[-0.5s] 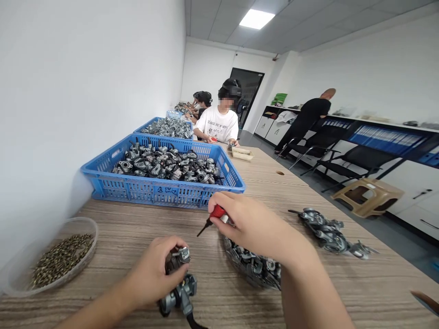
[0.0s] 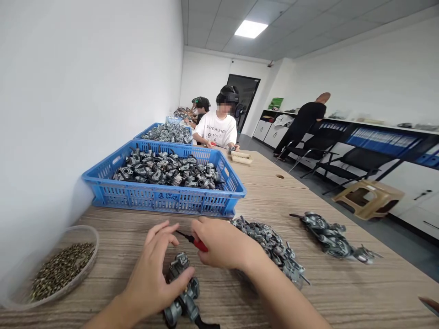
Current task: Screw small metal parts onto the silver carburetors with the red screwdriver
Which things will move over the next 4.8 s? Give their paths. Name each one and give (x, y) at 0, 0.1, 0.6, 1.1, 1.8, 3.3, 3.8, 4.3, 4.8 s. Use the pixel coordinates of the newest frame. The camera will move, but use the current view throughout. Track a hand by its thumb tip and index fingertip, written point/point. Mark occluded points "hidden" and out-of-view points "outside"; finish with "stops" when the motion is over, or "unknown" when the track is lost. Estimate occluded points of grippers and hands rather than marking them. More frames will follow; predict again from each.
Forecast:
red screwdriver: (196, 242) (191, 249) (192, 242) (196, 217) stops
silver carburetor: (182, 291) (182, 291) (182, 291) (173, 281) (178, 283) (181, 288) (181, 291) stops
left hand: (182, 263)/(178, 249) (172, 250)/(171, 245) (157, 231)/(153, 228) (153, 229)/(150, 227) (151, 277)/(164, 263) (157, 264)/(167, 266) (160, 256)/(169, 257) (165, 261)/(169, 266) (168, 269)/(172, 273)
right hand: (204, 252)/(198, 241) (196, 264)/(192, 246) (190, 249)/(191, 236) (165, 306)/(164, 247) outside/(176, 250) (186, 310)/(171, 254) (180, 312)/(174, 280) (185, 315)/(178, 266) (182, 320)/(179, 270)

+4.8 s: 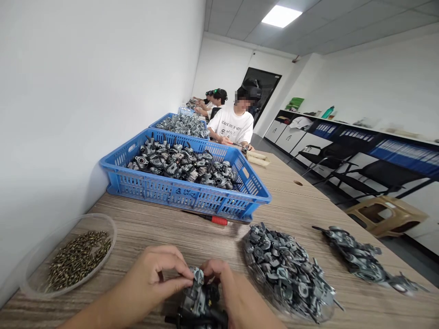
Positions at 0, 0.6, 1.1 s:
right hand: outside/(200, 280) (208, 278)/(199, 262) (198, 273)/(195, 273)

